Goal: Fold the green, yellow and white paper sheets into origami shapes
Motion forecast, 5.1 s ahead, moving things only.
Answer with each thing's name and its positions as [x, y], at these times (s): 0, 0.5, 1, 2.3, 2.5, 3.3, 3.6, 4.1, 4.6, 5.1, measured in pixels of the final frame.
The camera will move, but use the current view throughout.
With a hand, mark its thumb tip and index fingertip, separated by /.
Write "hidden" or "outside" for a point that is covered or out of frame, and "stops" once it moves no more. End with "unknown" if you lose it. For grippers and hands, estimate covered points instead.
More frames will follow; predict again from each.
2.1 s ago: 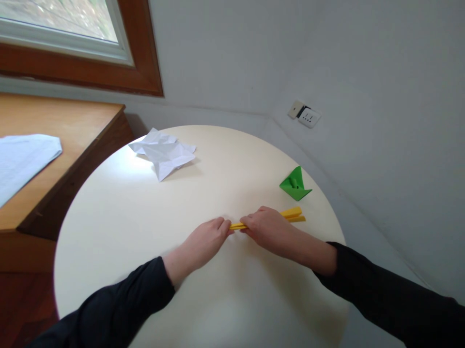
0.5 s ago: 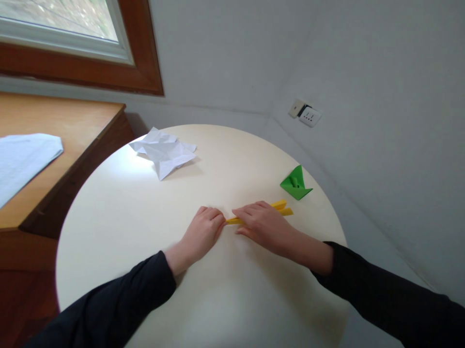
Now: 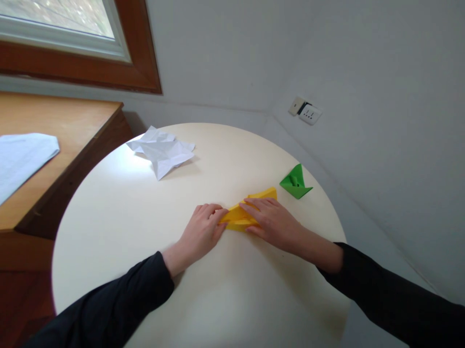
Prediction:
yellow paper airplane: [248, 213] [247, 214] [249, 215] [257, 211] [257, 213] [261, 213] [273, 227] [265, 223] [264, 223] [256, 242]
left hand: [225, 222]/[229, 214] [226, 231]/[232, 212] [223, 227]/[235, 215] [224, 217]/[228, 219] [225, 219]/[229, 221] [222, 217]/[229, 215] [221, 218]/[227, 214] [222, 216]/[228, 213] [224, 211]/[226, 207] [230, 213]/[226, 206]
right hand: [248, 226]/[239, 207] [250, 230]/[238, 201] [247, 218]/[242, 212] [253, 222]/[245, 217] [244, 222]/[240, 216] [249, 214]/[247, 214] [260, 206]/[254, 192] [255, 211]/[253, 190] [258, 202]/[258, 186] [252, 212]/[243, 201]

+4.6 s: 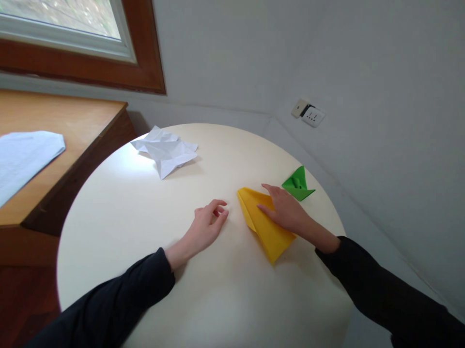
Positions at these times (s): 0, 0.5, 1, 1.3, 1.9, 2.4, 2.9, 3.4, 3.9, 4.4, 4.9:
yellow paper airplane: [266, 224] [258, 243] [235, 210] [231, 196] [228, 200] [228, 199] [228, 199] [228, 199] [229, 200] [228, 197] [232, 200]
left hand: [227, 211]/[228, 207] [233, 213]/[229, 206] [220, 203]/[222, 201] [215, 213]/[229, 212] [207, 217]/[222, 195] [163, 171]/[175, 164] [159, 168]/[179, 166] [191, 185]/[194, 178] [220, 224]/[226, 208] [231, 241]/[233, 218] [230, 234]/[232, 215]
right hand: [260, 203]/[261, 187] [255, 212]/[245, 201] [255, 203]/[247, 191] [249, 204]/[241, 194] [254, 215]/[247, 202] [290, 195]/[281, 184] [278, 194]/[287, 204] [286, 227]/[288, 226] [266, 190]/[276, 196] [257, 191]/[259, 183] [262, 200]/[262, 190]

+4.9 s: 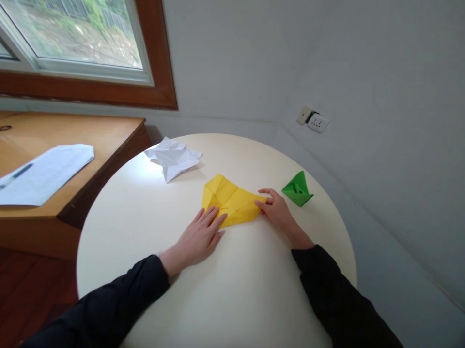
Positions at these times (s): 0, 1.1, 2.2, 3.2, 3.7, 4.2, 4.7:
yellow paper airplane: [230, 203] [232, 200] [232, 199] [233, 198] [235, 198] [239, 198] [240, 198]
left hand: [222, 232]/[226, 215] [216, 213]/[219, 199] [208, 208]/[216, 199] [214, 211]/[219, 201] [218, 217]/[222, 202] [218, 216]/[226, 205] [217, 214]/[226, 205]
right hand: [255, 202]/[258, 193] [259, 194]/[260, 183] [231, 213]/[226, 209] [230, 216]/[224, 207] [230, 215]/[225, 206] [232, 211]/[227, 205] [233, 210]/[229, 203]

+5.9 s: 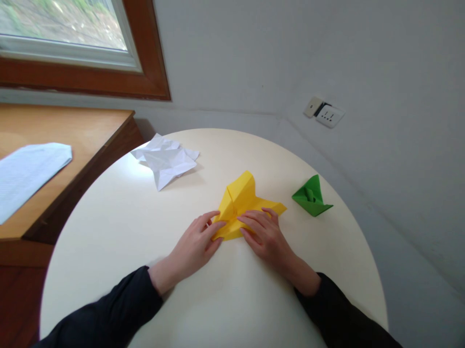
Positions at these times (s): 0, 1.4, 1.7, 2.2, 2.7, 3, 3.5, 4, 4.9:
yellow paper airplane: [243, 207] [245, 210] [245, 209] [248, 209] [247, 209] [245, 206] [238, 189] [248, 193] [240, 197]
left hand: [218, 237]/[227, 225] [222, 240]/[228, 231] [221, 238]/[228, 229] [219, 234]/[227, 229] [218, 232]/[224, 230] [215, 230]/[219, 229] [214, 220]/[211, 223] [226, 227]/[220, 228] [237, 245]/[242, 226]
right hand: [244, 227]/[237, 221] [244, 226]/[238, 218] [243, 226]/[238, 218] [243, 227]/[237, 219] [245, 226]/[239, 219] [247, 223]/[242, 218] [246, 227]/[241, 229] [237, 221]/[238, 227] [237, 227]/[244, 235]

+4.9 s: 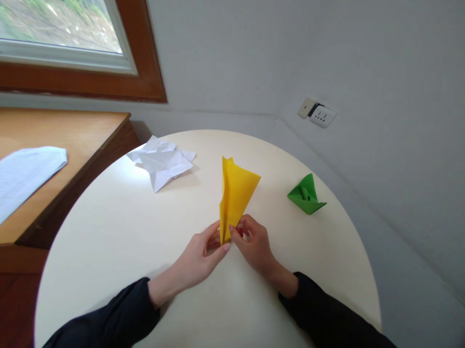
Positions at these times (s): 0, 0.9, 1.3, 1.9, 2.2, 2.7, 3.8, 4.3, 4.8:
yellow paper airplane: [235, 196] [264, 191] [265, 189] [266, 187] [266, 187] [269, 188] [275, 189] [279, 192] [279, 192]
left hand: [233, 244]/[237, 225] [228, 244]/[230, 227] [225, 243]/[228, 227] [223, 241]/[227, 228] [222, 241]/[227, 228] [221, 240]/[225, 228] [220, 240]/[224, 229] [218, 237]/[221, 230] [205, 223]/[210, 221]
right hand: [232, 226]/[240, 234] [278, 207]/[279, 210] [277, 203]/[280, 205] [279, 202]/[280, 204] [279, 202]/[280, 203] [280, 202]/[280, 203] [280, 205]/[280, 212] unknown

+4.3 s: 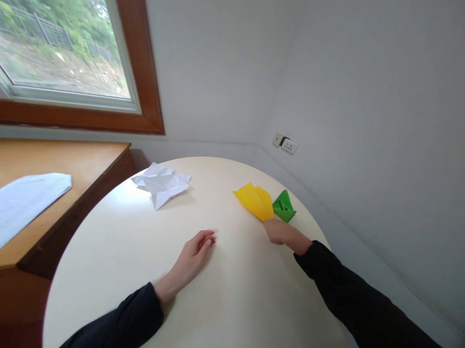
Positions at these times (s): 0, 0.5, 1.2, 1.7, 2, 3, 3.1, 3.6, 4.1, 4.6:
creased white paper sheet: [161, 186] [161, 186] [161, 186] [161, 186] [161, 186] [171, 185] [177, 183] [213, 216] [227, 242] [229, 241]
left hand: [214, 239]/[216, 235] [203, 229]/[206, 228] [95, 83]/[105, 100] [131, 144]/[127, 139] [136, 174]/[133, 168] [155, 177]/[155, 171] [154, 179]/[158, 172] [188, 205]/[190, 201] [202, 233]/[202, 230] [204, 235]/[202, 233]

